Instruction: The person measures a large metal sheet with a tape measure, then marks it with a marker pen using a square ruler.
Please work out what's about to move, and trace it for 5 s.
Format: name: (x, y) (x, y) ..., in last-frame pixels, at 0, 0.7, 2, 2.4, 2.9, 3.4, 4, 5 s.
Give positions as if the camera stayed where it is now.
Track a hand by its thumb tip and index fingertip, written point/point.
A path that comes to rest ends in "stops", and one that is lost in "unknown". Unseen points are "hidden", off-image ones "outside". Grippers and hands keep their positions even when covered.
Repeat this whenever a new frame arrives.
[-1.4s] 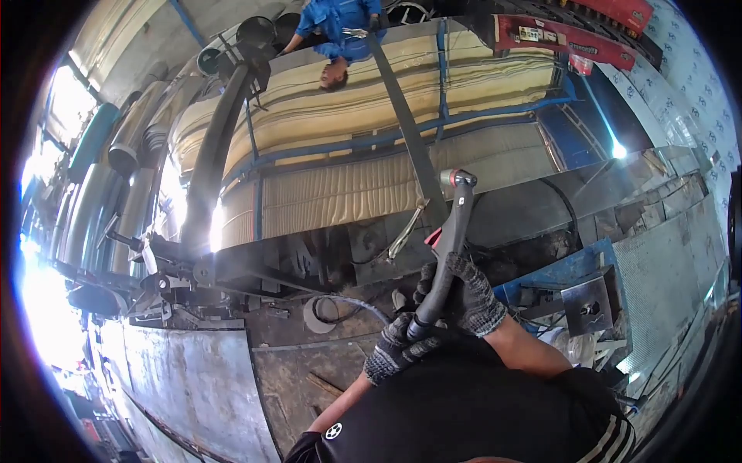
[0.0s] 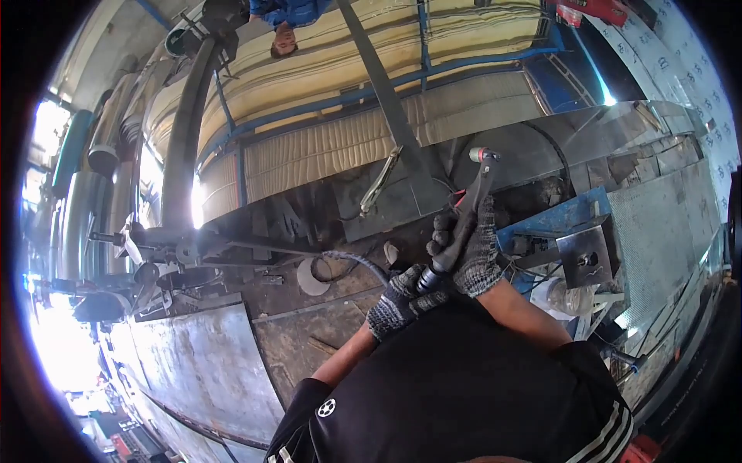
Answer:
plasma cutting torch with hose: (466, 218) (475, 158) hidden hidden (613, 26) (339, 48) outside outside
left hand: (445, 300)/(435, 278) (434, 299)/(432, 283) (404, 245)/(407, 240) (383, 198)/(391, 196) (337, 89)/(355, 100) outside outside (342, 104)/(343, 106)
right hand: (490, 197)/(447, 213) (500, 147)/(439, 167) unknown

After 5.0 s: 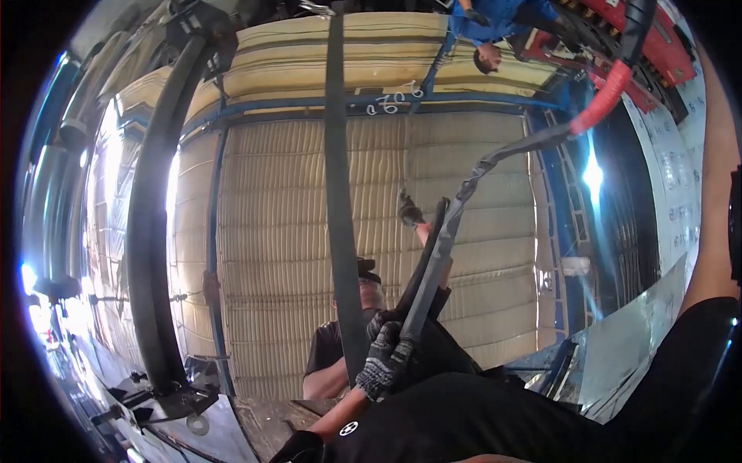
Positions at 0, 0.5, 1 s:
plasma cutting torch with hose: (638, 23) (662, 57) outside
left hand: (411, 338)/(407, 330) (396, 353)/(407, 341) (348, 220)/(343, 215)
right hand: (558, 12)/(545, 21) (544, 17)/(534, 28) outside

